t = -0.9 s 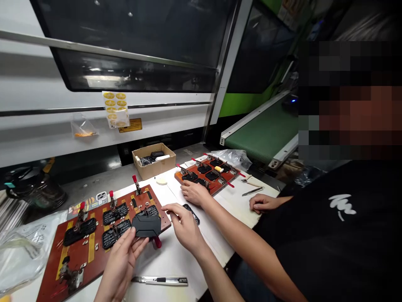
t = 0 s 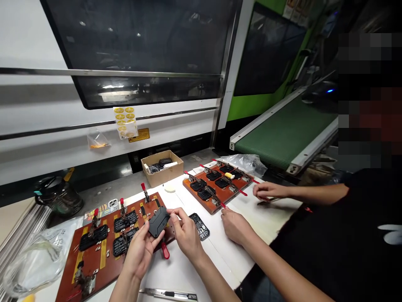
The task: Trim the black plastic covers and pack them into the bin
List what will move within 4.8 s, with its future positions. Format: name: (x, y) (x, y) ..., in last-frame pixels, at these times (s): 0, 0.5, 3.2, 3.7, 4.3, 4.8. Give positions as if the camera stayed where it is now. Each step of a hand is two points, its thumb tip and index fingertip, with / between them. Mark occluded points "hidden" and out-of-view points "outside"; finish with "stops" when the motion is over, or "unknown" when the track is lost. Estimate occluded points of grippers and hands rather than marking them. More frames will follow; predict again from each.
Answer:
left hand: (150, 221)/(153, 219) (149, 223)/(152, 219) (157, 228)/(158, 219) unknown
right hand: (173, 214)/(169, 216) (166, 220)/(160, 224) (162, 233)/(163, 226) (261, 213)/(230, 210) (175, 220)/(171, 217) (168, 215)/(163, 216)

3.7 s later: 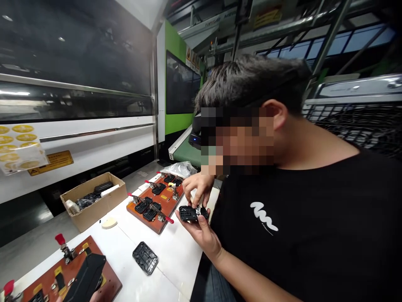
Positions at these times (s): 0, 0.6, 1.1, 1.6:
right hand: (186, 220)/(164, 226) (101, 273)/(95, 273) (89, 272)/(83, 277) (87, 284)/(83, 277)

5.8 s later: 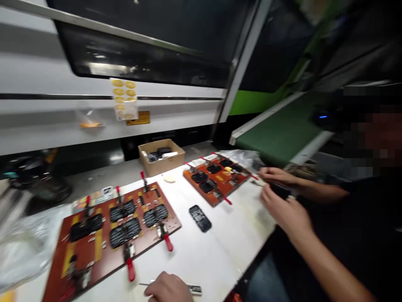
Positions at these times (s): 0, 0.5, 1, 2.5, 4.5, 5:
black plastic cover: hidden (148, 292) (171, 264) (194, 238) outside outside
yellow and white tube-shaped tool: (8, 297) (8, 297) (8, 297) (8, 297) (8, 297) outside
right hand: (175, 265)/(170, 255) (164, 288)/(157, 280) (191, 270)/(178, 261) (191, 227)/(181, 227) outside outside

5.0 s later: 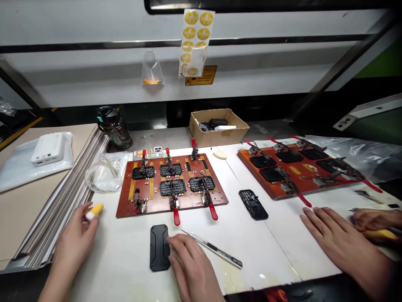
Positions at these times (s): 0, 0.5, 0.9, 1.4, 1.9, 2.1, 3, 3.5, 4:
yellow and white tube-shaped tool: (94, 211) (183, 273) (180, 262) (164, 267) (183, 263) (171, 262) (186, 282) (166, 269) (176, 270)
left hand: (101, 210)/(98, 202) (151, 272)/(154, 242) (161, 273)/(161, 236) (158, 273)/(161, 237) (160, 275)/(161, 236) (160, 276)/(162, 236) (159, 277)/(164, 239) (159, 279)/(164, 240) (161, 279)/(164, 240)
right hand: (176, 256)/(166, 238) (173, 277)/(178, 266) (180, 269)/(176, 256) (172, 276)/(165, 266) (179, 269)/(177, 259) (178, 270)/(170, 255) (187, 283)/(177, 277) (171, 262)/(166, 260) (181, 278)/(174, 271)

